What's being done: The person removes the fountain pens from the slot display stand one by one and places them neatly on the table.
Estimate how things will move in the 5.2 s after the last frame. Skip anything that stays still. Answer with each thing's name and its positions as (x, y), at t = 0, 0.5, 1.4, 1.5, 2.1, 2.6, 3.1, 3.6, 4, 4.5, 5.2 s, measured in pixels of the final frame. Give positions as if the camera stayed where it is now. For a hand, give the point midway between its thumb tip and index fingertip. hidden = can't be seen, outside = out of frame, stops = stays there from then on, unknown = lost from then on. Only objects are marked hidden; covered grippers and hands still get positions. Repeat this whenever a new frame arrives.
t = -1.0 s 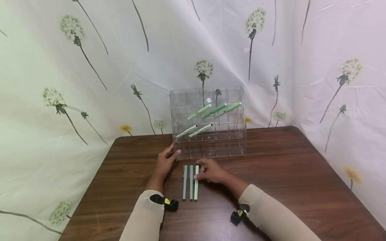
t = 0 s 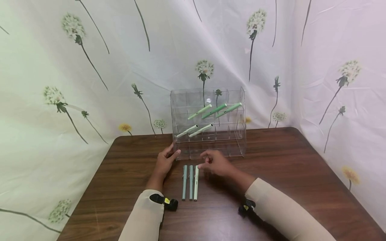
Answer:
pale mint fountain pen: (201, 131) (201, 131) (201, 131) (201, 131) (201, 131) (201, 131) (201, 131) (203, 129) (207, 126) (212, 124) (218, 130)
right hand: (192, 161) (197, 149) (202, 131) (201, 130) (198, 128) (196, 128) (195, 129) (197, 128) (202, 125) (207, 122) (212, 129)

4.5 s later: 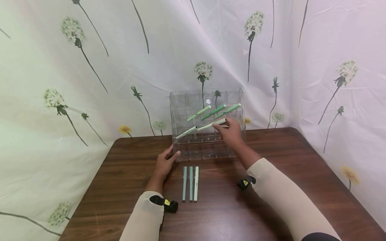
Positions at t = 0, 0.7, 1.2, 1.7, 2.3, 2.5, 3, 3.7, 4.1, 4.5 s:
pale mint fountain pen: (212, 125) (217, 131) (216, 143) (215, 152) (215, 156) (214, 157) (207, 169) (205, 177) (204, 181) (202, 182)
right hand: (206, 123) (211, 130) (211, 140) (209, 137) (209, 143) (206, 145) (198, 157) (196, 166) (194, 170) (192, 172)

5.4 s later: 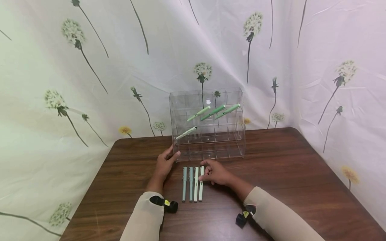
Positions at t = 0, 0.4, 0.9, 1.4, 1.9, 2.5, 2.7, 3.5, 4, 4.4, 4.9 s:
right hand: (192, 171) (192, 170) (192, 169) (192, 162) (191, 150) (188, 134) (188, 132) (182, 130) stops

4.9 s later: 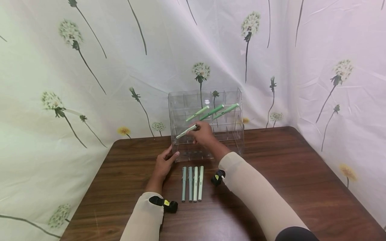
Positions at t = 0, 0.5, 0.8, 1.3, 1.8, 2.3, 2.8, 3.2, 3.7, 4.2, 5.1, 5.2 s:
pale mint fountain pen: (187, 132) (189, 128) (191, 124) (193, 123) (197, 131) (201, 142) (206, 153) (209, 159) (211, 169) (210, 175) (207, 181) (207, 181)
right hand: (180, 132) (183, 128) (184, 125) (188, 122) (191, 128) (194, 128) (197, 140) (200, 148) (202, 157) (201, 164) (197, 171) (197, 170)

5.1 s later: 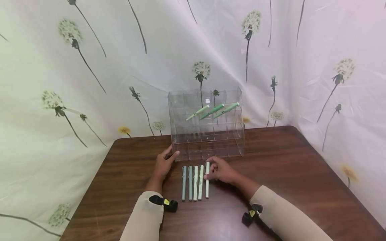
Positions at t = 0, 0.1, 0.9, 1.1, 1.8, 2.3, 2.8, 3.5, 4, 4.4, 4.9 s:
right hand: (197, 170) (197, 170) (197, 170) (197, 169) (197, 169) (198, 168) (201, 166) (202, 153) (201, 132) (203, 113) (201, 107)

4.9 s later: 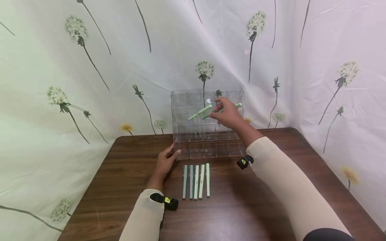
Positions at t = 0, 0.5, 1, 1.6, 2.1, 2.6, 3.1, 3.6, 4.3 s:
light green fountain pen: (200, 112) (200, 112) (200, 113) (200, 112) (201, 112) (202, 108) (205, 104) (208, 114) (216, 137)
right hand: (203, 107) (198, 107) (195, 109) (195, 110) (196, 110) (197, 106) (200, 103) (201, 110) (206, 125)

